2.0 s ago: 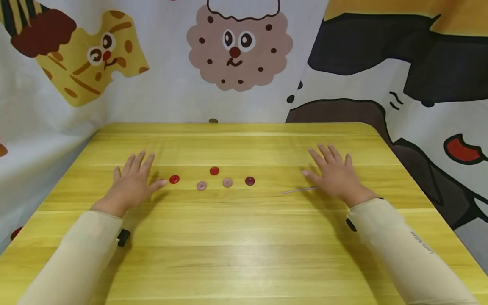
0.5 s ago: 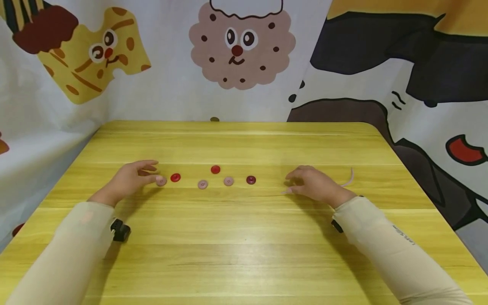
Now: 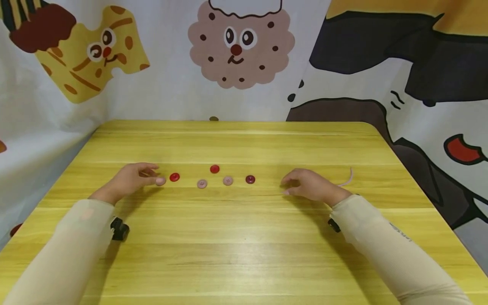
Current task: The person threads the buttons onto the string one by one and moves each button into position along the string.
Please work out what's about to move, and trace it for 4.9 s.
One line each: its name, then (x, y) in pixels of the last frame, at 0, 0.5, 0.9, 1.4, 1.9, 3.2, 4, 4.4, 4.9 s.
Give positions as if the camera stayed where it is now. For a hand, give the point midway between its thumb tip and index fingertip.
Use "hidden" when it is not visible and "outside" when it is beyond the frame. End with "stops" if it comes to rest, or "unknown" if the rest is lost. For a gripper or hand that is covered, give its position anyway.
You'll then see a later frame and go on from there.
pale pink button: (161, 180) (161, 180) (162, 180) (162, 180) (161, 181) (161, 177) (159, 170) (162, 166) (174, 165)
left hand: (162, 174) (164, 177) (164, 178) (165, 180) (164, 180) (164, 180) (160, 171) (163, 168) (175, 166)

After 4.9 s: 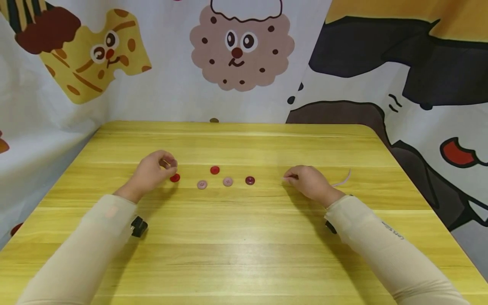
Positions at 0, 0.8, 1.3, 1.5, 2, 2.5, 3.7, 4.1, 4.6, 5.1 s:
pale pink button: (175, 165) (201, 162) (212, 160) (218, 159) (230, 159) (239, 160) (255, 163) (258, 163) stops
thin pink string: (338, 184) (334, 182) (332, 182) (331, 181) (329, 180) (327, 180) (321, 179) (271, 163) (268, 165) (266, 166)
left hand: (175, 166) (201, 164) (213, 160) (219, 160) (231, 160) (241, 162) (257, 165) (260, 165) stops
right hand: (287, 181) (283, 177) (281, 172) (281, 171) (279, 169) (279, 169) (275, 167) (274, 166) (271, 167) (269, 169)

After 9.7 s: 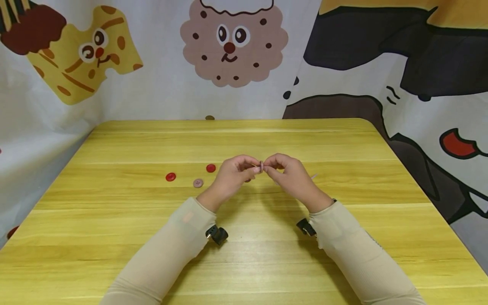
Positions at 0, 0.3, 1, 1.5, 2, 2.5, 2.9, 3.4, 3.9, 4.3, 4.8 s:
pale pink button: (262, 167) (262, 167) (262, 169) (263, 170) (263, 171) (263, 174) (262, 173) (264, 172) (265, 174) (269, 180) (268, 188)
thin pink string: (264, 166) (264, 166) (265, 166) (266, 167) (266, 167) (267, 169) (310, 177) (309, 178) (310, 179) (265, 173) (274, 191)
right hand: (265, 168) (265, 168) (265, 169) (266, 169) (268, 168) (267, 166) (262, 171) (263, 174) (266, 177) (270, 179) (267, 174)

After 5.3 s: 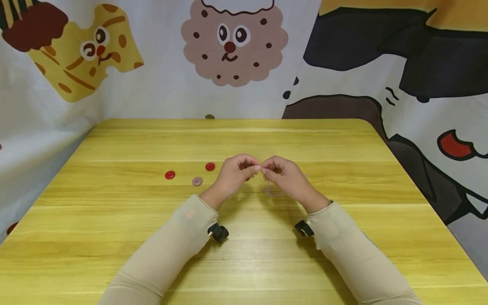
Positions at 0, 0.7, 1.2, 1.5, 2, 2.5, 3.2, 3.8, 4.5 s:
left hand: (262, 167) (252, 164) (233, 155) (218, 148) (199, 146) (184, 147) (174, 154) (171, 162) (173, 170)

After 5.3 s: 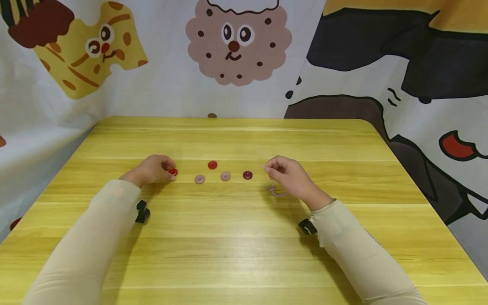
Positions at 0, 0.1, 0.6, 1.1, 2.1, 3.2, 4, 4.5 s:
red button: (173, 172) (173, 172) (173, 173) (174, 172) (177, 164) (189, 151) (206, 149) (217, 151)
left hand: (176, 174) (176, 174) (177, 175) (177, 175) (178, 167) (190, 154) (208, 153) (219, 153)

